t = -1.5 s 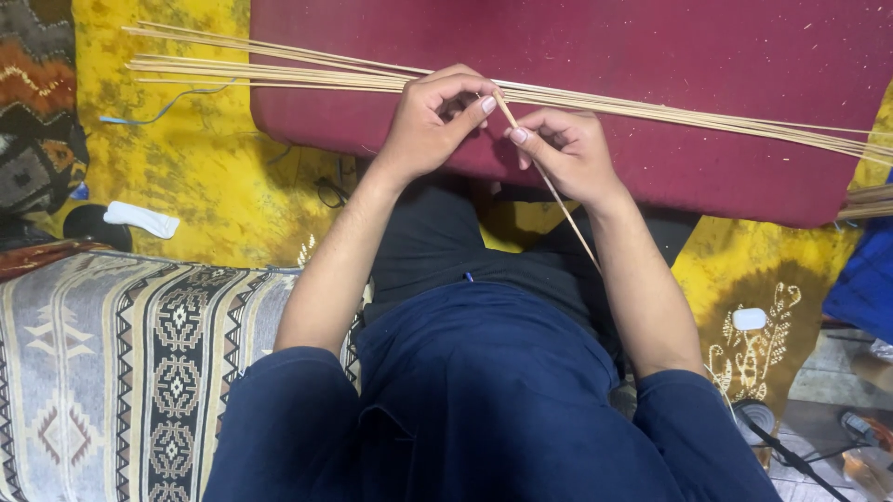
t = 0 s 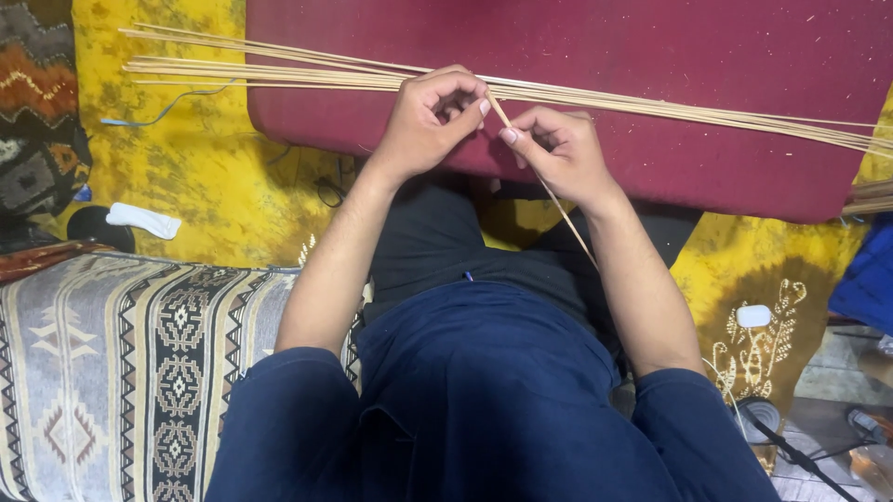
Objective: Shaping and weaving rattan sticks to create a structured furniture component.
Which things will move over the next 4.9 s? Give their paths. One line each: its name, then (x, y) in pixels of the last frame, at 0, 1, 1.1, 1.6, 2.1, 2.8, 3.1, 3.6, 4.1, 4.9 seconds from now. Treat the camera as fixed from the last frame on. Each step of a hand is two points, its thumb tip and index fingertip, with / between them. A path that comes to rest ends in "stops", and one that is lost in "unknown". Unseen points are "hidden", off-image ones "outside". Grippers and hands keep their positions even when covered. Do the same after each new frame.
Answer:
thin tan rattan stick: (558, 204) (563, 214) (562, 214) (563, 216) (562, 217) (562, 217) (562, 217) (561, 212) (565, 219) (564, 237)
left hand: (484, 108)/(489, 104) (484, 114)/(486, 112) (484, 114)/(485, 113) (483, 114)/(480, 114) (483, 114)/(480, 111) (485, 116)/(485, 112) (484, 113)/(483, 112) (487, 103)/(486, 104) (497, 127)/(496, 124) (494, 144)/(494, 146)
right hand: (506, 136)/(504, 139) (501, 137)/(499, 138) (502, 137)/(500, 138) (504, 137)/(500, 140) (503, 137)/(502, 142) (503, 138)/(501, 141) (504, 138)/(502, 141) (508, 134)/(498, 134) (510, 135)/(504, 135) (514, 157)/(508, 166)

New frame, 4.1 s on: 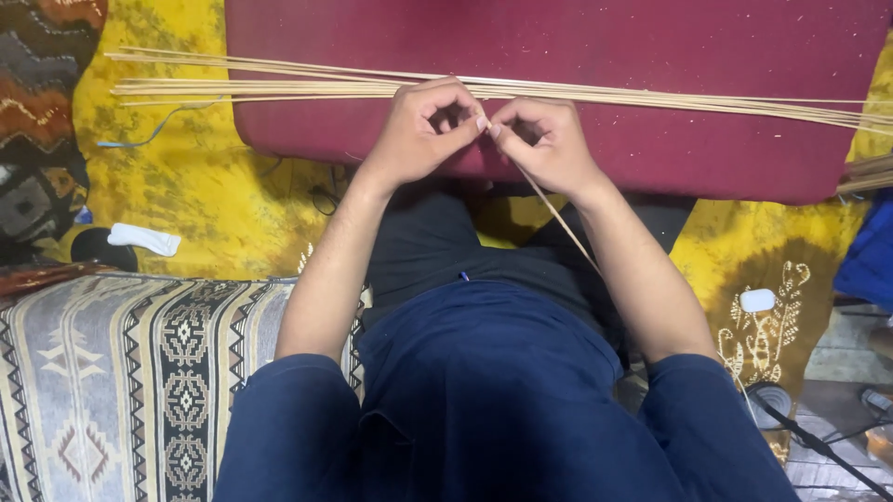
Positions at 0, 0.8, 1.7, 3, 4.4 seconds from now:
thin tan rattan stick: (555, 213) (554, 231) (562, 231) (729, 234) (769, 423)
left hand: (482, 125)/(480, 123) (480, 143)/(480, 144) (483, 139)/(482, 137) (629, 98)/(623, 105) (746, 277)/(748, 262)
right hand: (496, 133)/(490, 133) (501, 154)/(495, 163) (503, 163)/(486, 160) (647, 144)/(629, 125) (713, 278)/(717, 276)

